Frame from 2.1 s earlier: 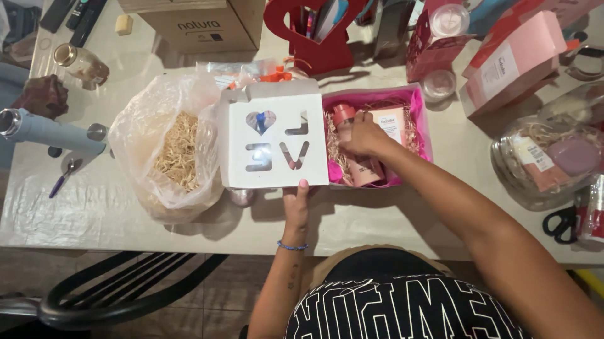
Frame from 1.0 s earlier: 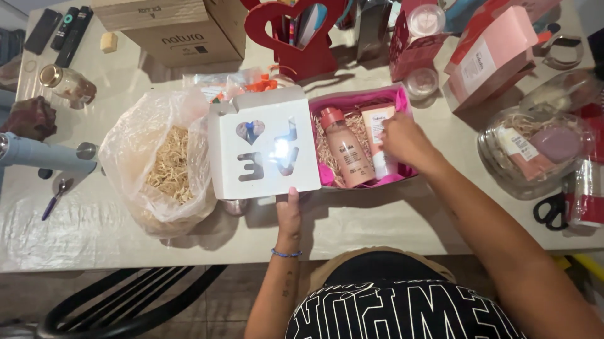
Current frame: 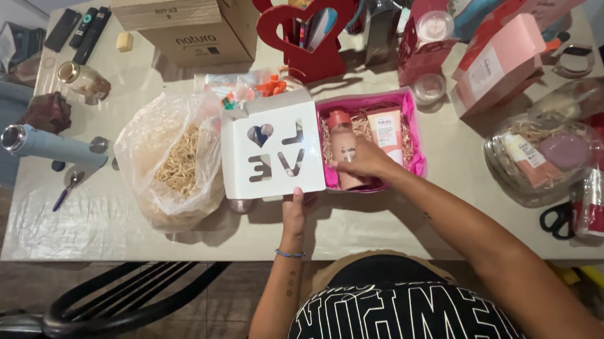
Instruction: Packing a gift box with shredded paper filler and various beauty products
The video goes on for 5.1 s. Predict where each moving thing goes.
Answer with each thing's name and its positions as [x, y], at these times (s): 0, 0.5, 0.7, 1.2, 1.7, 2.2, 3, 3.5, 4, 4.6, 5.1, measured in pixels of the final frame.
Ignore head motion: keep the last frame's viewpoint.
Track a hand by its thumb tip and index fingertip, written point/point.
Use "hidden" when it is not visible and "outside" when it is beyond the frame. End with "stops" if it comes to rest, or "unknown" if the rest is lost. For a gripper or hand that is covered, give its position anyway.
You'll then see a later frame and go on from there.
mauve round soap: [242, 204] [242, 204] [242, 204] [242, 204] [242, 204] [242, 204] [242, 204] [242, 204] [232, 214] [279, 158] [341, 118]
left hand: [297, 187]/[297, 181] [358, 161]/[367, 152] [369, 145]/[369, 146] [364, 145]/[367, 144] [362, 150]/[366, 144] [364, 174]/[361, 168] [351, 188]/[352, 182] [247, 202]/[228, 199] [239, 219]/[221, 214] [256, 152]/[282, 145] [298, 209]/[301, 220]
right hand: [322, 172]/[345, 152] [387, 153]/[373, 154] [381, 155]/[371, 148] [379, 157]/[374, 149] [379, 155]/[376, 147] [382, 172]/[387, 173] [354, 182]/[343, 156] [282, 226]/[267, 211] [277, 230]/[261, 215] [273, 157]/[266, 153] [343, 109]/[338, 110]

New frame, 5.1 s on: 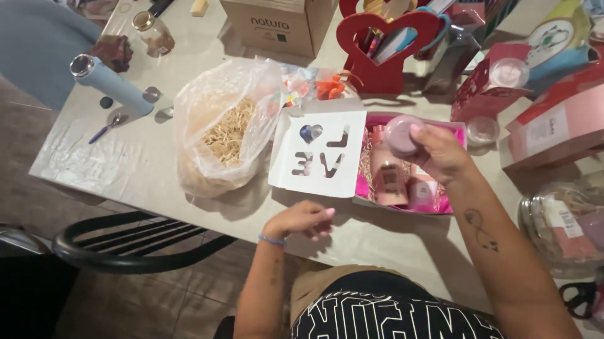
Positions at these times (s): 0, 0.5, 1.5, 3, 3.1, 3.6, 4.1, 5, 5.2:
white LOVE gift box with pink lining: [363, 157] [407, 138] [371, 158] stops
pink bottle with red cap: [387, 169] [387, 169] [387, 169] [387, 169] [387, 169] [387, 169] [396, 164] [444, 147] [444, 147]
peach and white cream tube: [424, 185] [424, 185] [424, 185] [424, 185] [424, 185] [424, 185] [424, 185] [428, 169] [430, 167]
mauve round soap: [404, 136] [409, 135] [416, 134] [425, 145] [419, 148] [431, 143] [464, 147] [472, 150] [465, 148]
light pink round soap: hidden [309, 172] [336, 227] [342, 195] [325, 222] [312, 205] [316, 205] [326, 205] [326, 205]
left hand: [335, 210]/[331, 221] [397, 213]/[373, 171] [348, 229]/[353, 220] [343, 202]/[344, 187] [322, 222]/[325, 212] [306, 207]/[293, 203] [399, 174]/[402, 165] [443, 201]/[425, 155] [442, 202]/[423, 156]
right hand: [411, 127]/[405, 127] [428, 128]/[415, 123] [421, 123]/[419, 121] [428, 153]/[428, 139] [423, 152]/[425, 140] [436, 153]/[439, 135] [483, 139]/[464, 136] [488, 140]/[477, 140] [480, 138]/[472, 137]

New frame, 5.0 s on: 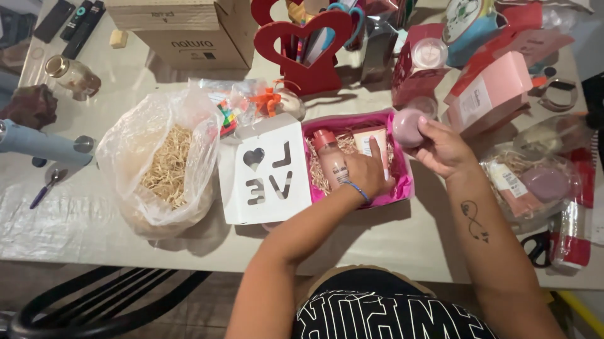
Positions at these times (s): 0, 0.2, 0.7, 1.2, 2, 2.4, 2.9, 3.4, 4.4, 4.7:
peach and white cream tube: [375, 154] [376, 152] [381, 170] [382, 168] [384, 165] [381, 163] [382, 163] [383, 165] [387, 166] [390, 163]
mauve round soap: [410, 128] [404, 127] [359, 133] [356, 136] [358, 136] [366, 137] [365, 139] [363, 137] [365, 134] [357, 136]
left hand: [396, 182]/[371, 141] [395, 184]/[368, 142] [392, 192]/[369, 167] [393, 190]/[370, 158] [372, 161]/[370, 146] [364, 156]/[363, 126] [367, 154]/[366, 124] [364, 153]/[359, 125] [365, 135]/[363, 124] [385, 200]/[398, 186]
right hand: [419, 117]/[411, 119] [412, 117]/[405, 117] [360, 138]/[364, 121] [362, 133]/[360, 127] [362, 130]/[360, 122] [380, 147]/[380, 127] [385, 129]/[386, 129] [387, 121]/[387, 124] [388, 127]/[388, 131] [382, 126]/[383, 133]

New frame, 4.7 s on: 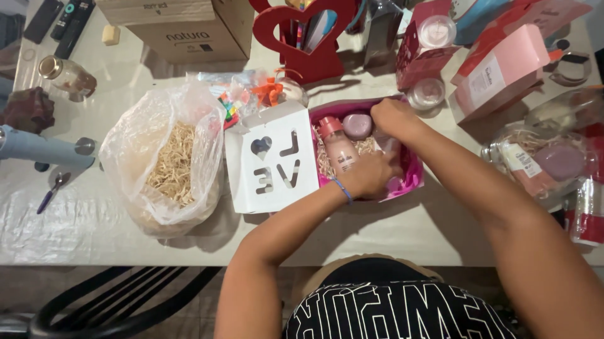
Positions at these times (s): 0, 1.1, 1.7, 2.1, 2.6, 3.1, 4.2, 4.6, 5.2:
pink bottle with red cap: [342, 153] [328, 165] [325, 163] [334, 164] [335, 163] [335, 160] stops
mauve round soap: [357, 125] [357, 125] [357, 125] [357, 125] [357, 125] [357, 125] [363, 123] [371, 116] [372, 111]
left hand: [387, 191]/[399, 176] [333, 203]/[334, 201] [336, 206]/[339, 201] [368, 229]/[365, 191] [360, 212]/[358, 197] [373, 216]/[358, 197] [392, 179]/[381, 174] [405, 153]/[385, 132] [387, 143]/[376, 132]
right hand: [381, 115]/[382, 122] [323, 169]/[339, 126] [314, 170]/[341, 132] [372, 125]/[372, 114] [374, 136]/[376, 117] [378, 127]/[378, 117] [361, 146]/[358, 113] [365, 132]/[368, 98] [368, 129]/[369, 91]

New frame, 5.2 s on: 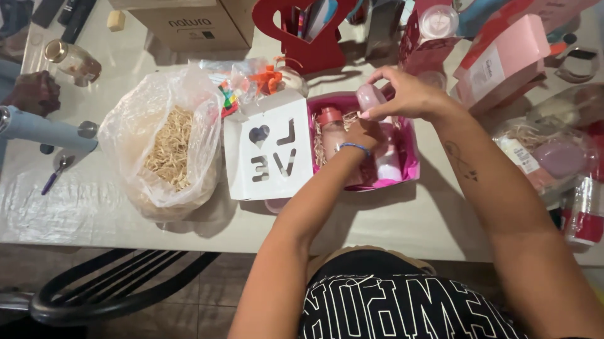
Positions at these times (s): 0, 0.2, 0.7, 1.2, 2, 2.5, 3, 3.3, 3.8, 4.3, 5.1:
pink bottle with red cap: [334, 141] [334, 141] [334, 141] [334, 141] [336, 146] [335, 144] [341, 157] stops
peach and white cream tube: [386, 152] [386, 152] [386, 152] [386, 148] [385, 143] [383, 140] [384, 146] [384, 146] [385, 143] [378, 143] [368, 156]
mauve round soap: [372, 100] [375, 106] [358, 121] [364, 120] [360, 124] [360, 124] [360, 124] [360, 124] [364, 125] [359, 105] [394, 119]
left hand: [388, 135]/[378, 124] [371, 150]/[367, 149] [370, 178]/[369, 178] [396, 176]/[402, 175] [354, 192]/[360, 168] [345, 181]/[354, 178] [318, 225]/[321, 225] [338, 209]/[345, 199] [360, 121]/[360, 115] [355, 131]/[360, 89] [379, 142]/[395, 105]
right hand: [367, 117]/[369, 79] [370, 129]/[372, 89] [358, 141]/[352, 107] [361, 138]/[359, 105] [372, 161]/[381, 131] [374, 161]/[392, 132] [408, 160]/[407, 162] [404, 143]/[416, 121] [369, 156]/[394, 117] [366, 149]/[389, 110] [375, 124]/[387, 109]

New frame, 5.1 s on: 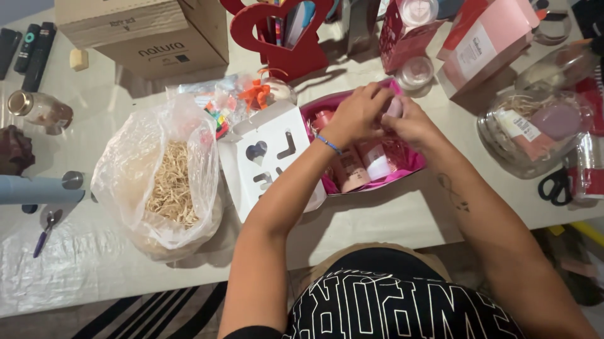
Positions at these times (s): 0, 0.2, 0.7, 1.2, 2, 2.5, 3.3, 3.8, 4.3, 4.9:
peach and white cream tube: [373, 151] [371, 150] [367, 148] [363, 146] [363, 140] [377, 130] [374, 129] [361, 130] [362, 135] [371, 146]
mauve round soap: [393, 108] [386, 117] [404, 119] [441, 112] [421, 124] stops
left hand: [381, 135]/[391, 94] [369, 134]/[377, 100] [365, 153]/[355, 145] [365, 173]/[349, 160] [347, 152]/[348, 143] [353, 147]/[360, 143] [343, 163]/[361, 142] [345, 162]/[357, 149] [356, 179]/[353, 167] [385, 198]/[383, 196]
right hand: [375, 117]/[383, 99] [377, 121]/[384, 102] [415, 84]/[398, 102] [450, 100]/[452, 92] [351, 155]/[370, 113] [354, 148]/[377, 104] [365, 142]/[364, 106] [359, 150]/[355, 111] [356, 136]/[356, 112] [357, 104]/[359, 90]

